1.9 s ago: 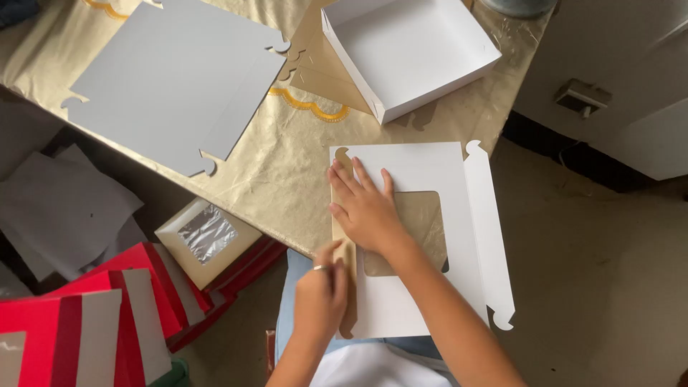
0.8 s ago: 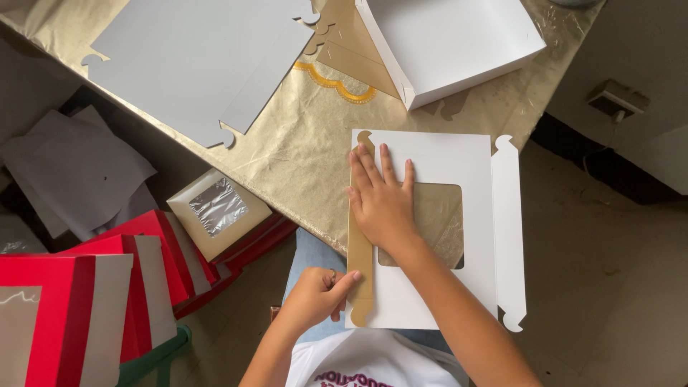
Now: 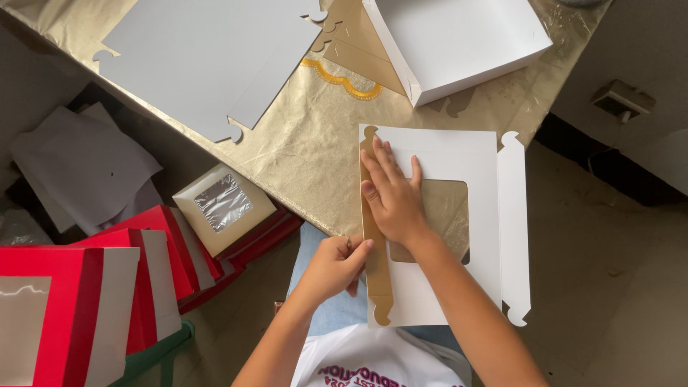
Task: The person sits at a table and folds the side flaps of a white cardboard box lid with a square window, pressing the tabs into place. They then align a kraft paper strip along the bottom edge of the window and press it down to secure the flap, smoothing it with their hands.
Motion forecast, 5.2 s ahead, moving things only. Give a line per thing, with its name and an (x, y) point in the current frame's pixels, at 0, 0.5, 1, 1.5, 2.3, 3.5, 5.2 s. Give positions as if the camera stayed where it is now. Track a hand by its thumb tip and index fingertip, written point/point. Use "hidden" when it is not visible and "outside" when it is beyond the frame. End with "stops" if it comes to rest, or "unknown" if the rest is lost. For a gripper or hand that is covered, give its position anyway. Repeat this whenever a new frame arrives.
left hand: (371, 243)/(363, 267) (359, 225)/(364, 253) (376, 229)/(366, 238) (367, 197)/(360, 206) (385, 182)/(371, 201) (378, 148)/(370, 149) unknown
right hand: (364, 184)/(364, 152) (370, 182)/(385, 143) (368, 185)/(377, 148) (374, 180)/(372, 152) (380, 181)/(382, 149) (379, 187)/(382, 147) (360, 202)/(373, 171)

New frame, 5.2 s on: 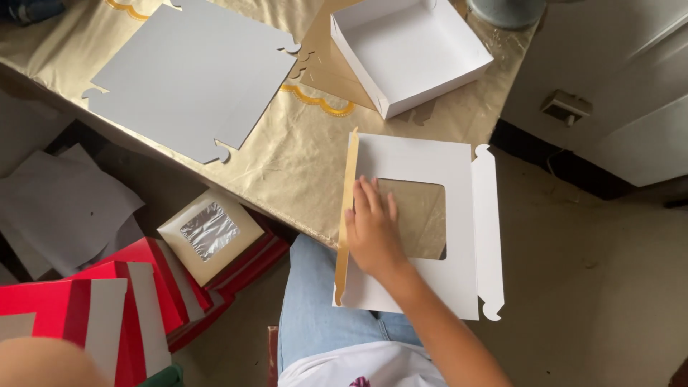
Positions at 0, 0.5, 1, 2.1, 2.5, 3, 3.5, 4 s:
white and gold cardboard box lid with window: (406, 219) (410, 222) (410, 218) (427, 209) stops
right hand: (348, 211)/(358, 183) (345, 245)/(359, 209) (355, 244)/(357, 211) (379, 232)/(378, 199) (375, 230)/(384, 197) stops

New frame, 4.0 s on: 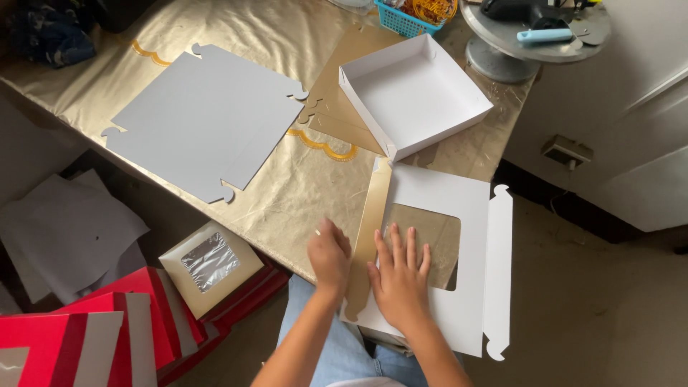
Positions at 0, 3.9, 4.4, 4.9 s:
right hand: (370, 266)/(379, 232) (355, 286)/(380, 240) (355, 270)/(382, 225) (355, 271)/(382, 226)

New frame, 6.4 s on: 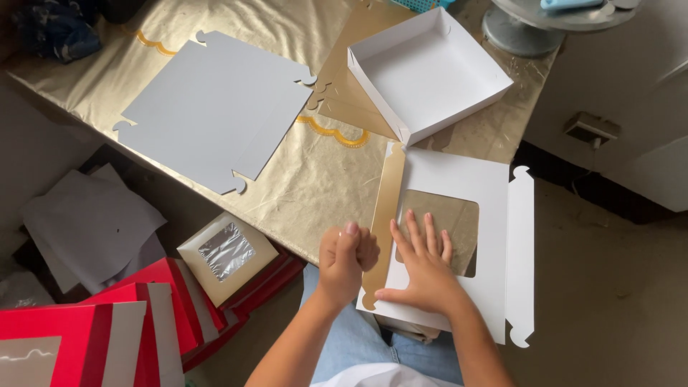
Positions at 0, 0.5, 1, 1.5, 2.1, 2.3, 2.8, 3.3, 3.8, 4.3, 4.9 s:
left hand: (354, 225)/(356, 261) (375, 245)/(374, 276) (373, 244)/(379, 278) (370, 244)/(376, 275) (317, 200)/(329, 239) (377, 245)/(385, 269) (379, 213)/(387, 243) (359, 176)/(370, 208) (370, 162)/(375, 198) (380, 166)/(384, 200) (392, 173)/(390, 198)

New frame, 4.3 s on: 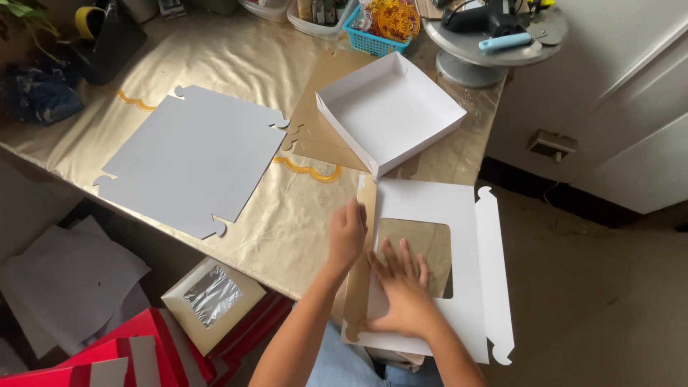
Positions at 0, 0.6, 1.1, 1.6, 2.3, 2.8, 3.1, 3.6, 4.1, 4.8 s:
white and gold cardboard box lid with window: (414, 258) (415, 260) (411, 259) (411, 261) (410, 263) (410, 258) (410, 262) (406, 264) (390, 257) (381, 260)
left hand: (352, 198)/(360, 229) (365, 202)/(367, 226) (330, 136)/(346, 164) (379, 179)/(380, 199) (307, 116)/(323, 145) (369, 180)/(378, 196) (328, 167)/(333, 176) (398, 280)/(396, 255) (325, 265)/(322, 243) (341, 259)/(342, 265)
right hand: (363, 332)/(368, 248) (364, 335)/(370, 251) (361, 335)/(369, 250) (358, 335)/(372, 254) (358, 335)/(367, 255) (359, 328)/(377, 251) (357, 331)/(368, 253) (333, 307)/(357, 252) (421, 267)/(457, 239) (393, 271)/(423, 238)

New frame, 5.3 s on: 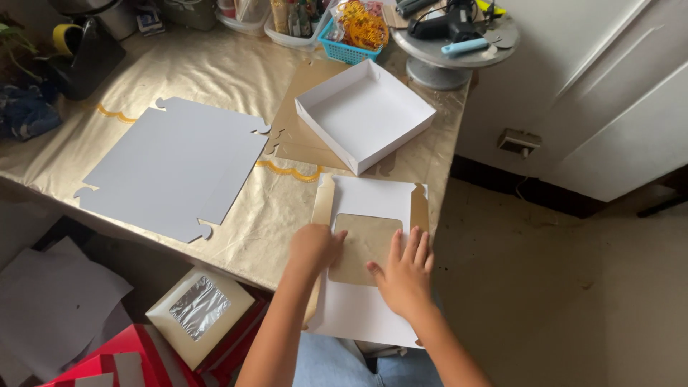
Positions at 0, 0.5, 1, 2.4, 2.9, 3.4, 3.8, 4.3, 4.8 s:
white and gold cardboard box lid with window: (365, 250) (363, 251) (364, 247) (362, 250) (361, 258) (369, 271) (387, 260) (368, 246) (368, 246)
left hand: (342, 232)/(327, 246) (322, 233)/(324, 209) (325, 235)/(323, 206) (314, 243)/(319, 209) (313, 241)/(316, 210) (316, 279)/(293, 261) (287, 284)/(299, 278) (291, 270)/(293, 260) (347, 285)/(317, 257)
right hand: (370, 262)/(401, 231) (373, 259)/(407, 228) (419, 228)/(419, 211) (407, 218)/(405, 191) (405, 218)/(400, 194) (433, 283)/(456, 250) (476, 281)/(461, 269) (440, 271)/(434, 267) (406, 284)/(428, 247)

